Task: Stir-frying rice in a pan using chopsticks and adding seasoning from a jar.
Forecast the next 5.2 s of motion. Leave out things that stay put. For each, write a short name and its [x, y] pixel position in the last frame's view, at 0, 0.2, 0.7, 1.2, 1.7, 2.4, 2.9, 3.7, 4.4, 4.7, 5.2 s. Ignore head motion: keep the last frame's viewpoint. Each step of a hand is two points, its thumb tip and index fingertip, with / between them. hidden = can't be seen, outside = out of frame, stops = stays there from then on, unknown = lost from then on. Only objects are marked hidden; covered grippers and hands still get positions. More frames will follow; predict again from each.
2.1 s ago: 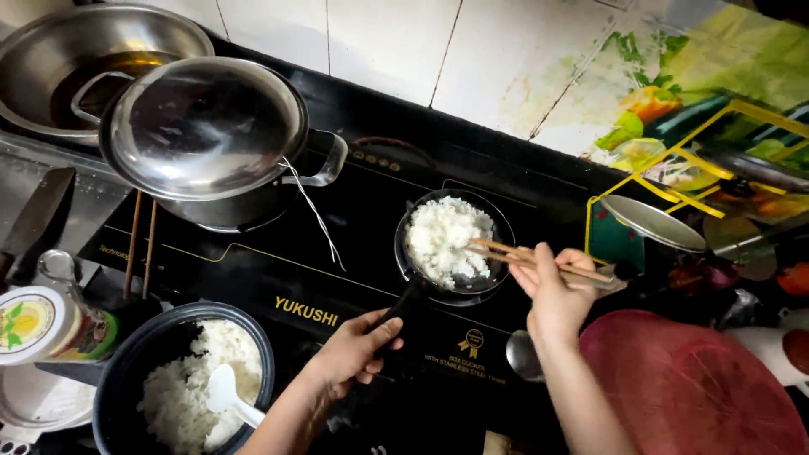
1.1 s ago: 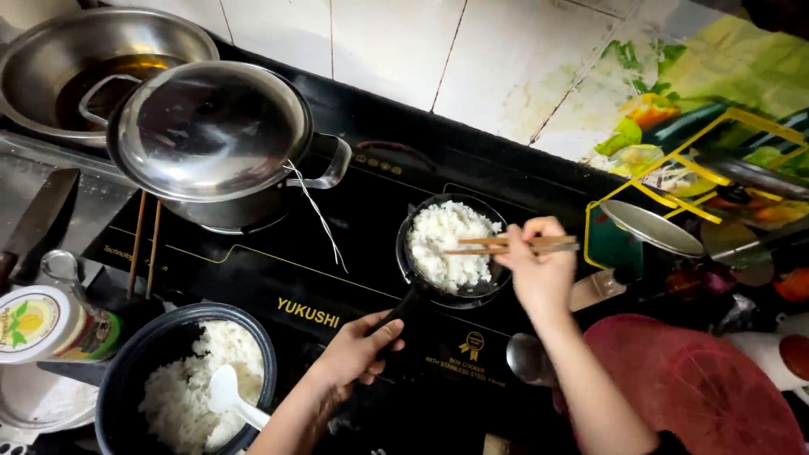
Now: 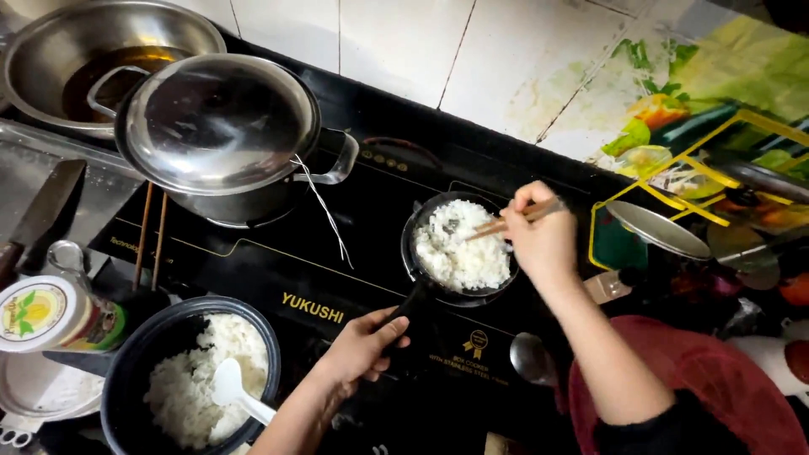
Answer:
pair of wooden chopsticks: [513, 219] [493, 201] [540, 216] [525, 220] [537, 214] [544, 259] [560, 257] [498, 272] [540, 259] [524, 262] [512, 262]
right hand: [510, 209]/[513, 214] [497, 186]/[501, 196] [534, 202]/[550, 213] [511, 211]/[531, 220] [518, 205]/[536, 216] [542, 241]/[556, 255] [552, 248]/[570, 261] [477, 262]/[483, 279] [524, 252]/[543, 270] [505, 259]/[512, 274] [502, 259]/[508, 271]

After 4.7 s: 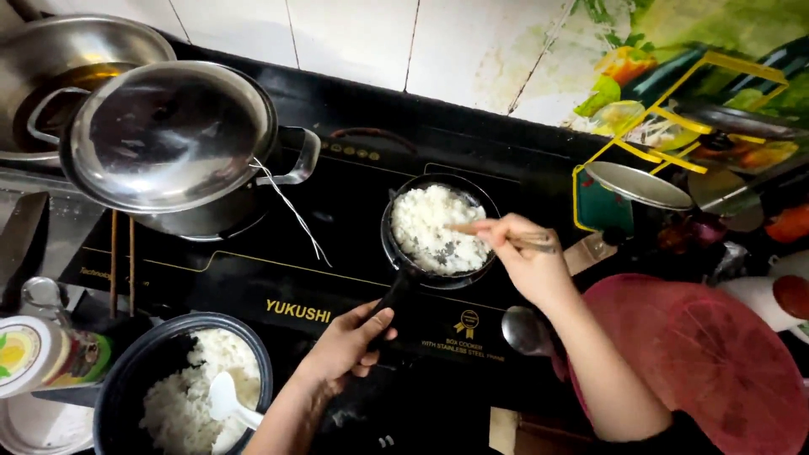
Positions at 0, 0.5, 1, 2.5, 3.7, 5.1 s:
pair of wooden chopsticks: [503, 236] [491, 238] [519, 225] [492, 220] [495, 225] [505, 212]
right hand: [484, 236]/[493, 250] [481, 236]/[488, 248] [505, 218]/[517, 231] [482, 222]/[477, 231] [481, 227]/[482, 237] [492, 208]/[503, 226]

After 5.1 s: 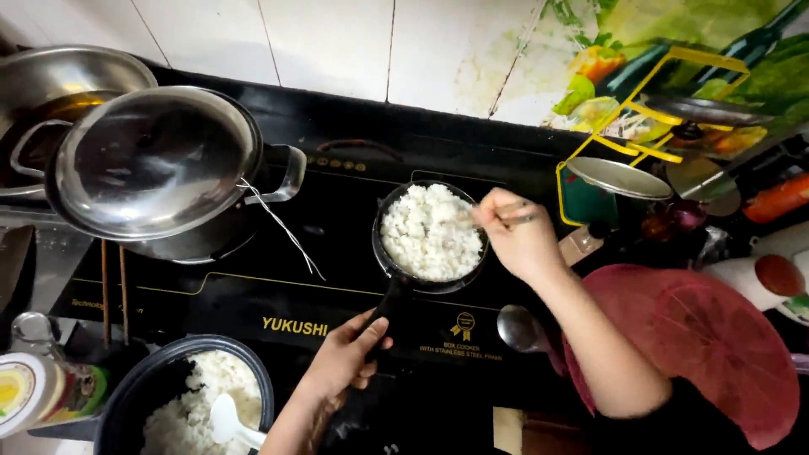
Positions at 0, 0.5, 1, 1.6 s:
pair of wooden chopsticks: [492, 216] [520, 201] [499, 247] [490, 241]
right hand: [479, 213]/[490, 229] [515, 196]/[513, 203] [489, 236]/[496, 247] [477, 242]/[481, 246]

